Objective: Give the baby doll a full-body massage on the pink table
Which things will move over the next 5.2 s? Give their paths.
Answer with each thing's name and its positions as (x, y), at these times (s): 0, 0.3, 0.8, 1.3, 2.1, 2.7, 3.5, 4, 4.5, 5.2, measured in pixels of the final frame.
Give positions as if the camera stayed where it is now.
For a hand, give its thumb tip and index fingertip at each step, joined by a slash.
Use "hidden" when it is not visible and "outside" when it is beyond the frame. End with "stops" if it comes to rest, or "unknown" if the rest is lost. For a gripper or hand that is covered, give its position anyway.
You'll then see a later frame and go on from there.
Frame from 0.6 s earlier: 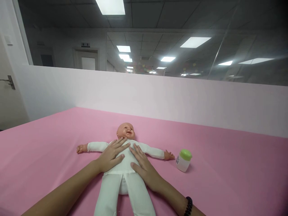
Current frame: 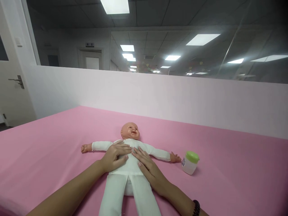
baby doll with white cloth body: (129, 164) (129, 164) (129, 165) (129, 165) (129, 156) stops
left hand: (128, 156)/(135, 153) (124, 149)/(130, 148) (128, 157)/(136, 149) (126, 154)/(132, 153) (129, 151)/(134, 141) (128, 154)/(132, 140) (121, 144)/(124, 136) (104, 141)/(104, 133) unknown
right hand: (137, 163)/(131, 152) (138, 159)/(137, 148) (137, 162)/(134, 148) (139, 161)/(134, 154) (136, 152)/(140, 142) (137, 153)/(135, 143) (145, 150)/(145, 141) (168, 152)/(165, 149) (163, 147)/(164, 142) (150, 151)/(147, 141)

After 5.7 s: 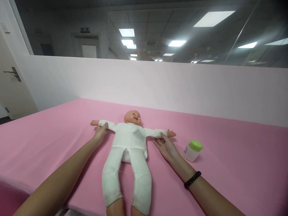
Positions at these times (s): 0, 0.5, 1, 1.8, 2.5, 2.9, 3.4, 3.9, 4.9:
left hand: (108, 122)/(107, 123) (116, 132)/(123, 128) (107, 123)/(104, 121) (120, 133)/(126, 130) (104, 123)/(100, 122) (120, 136)/(127, 132) unknown
right hand: (160, 132)/(160, 132) (148, 144)/(142, 136) (161, 131)/(165, 129) (148, 144)/(140, 138) (162, 133)/(168, 131) (149, 144)/(143, 138) (163, 135)/(168, 131) (150, 139)/(152, 131) (159, 133)/(165, 128)

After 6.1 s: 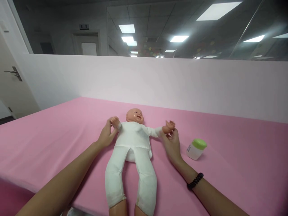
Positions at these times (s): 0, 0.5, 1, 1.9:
right hand: (160, 132)/(164, 126) (156, 133)/(158, 126) (174, 132)/(176, 131) unknown

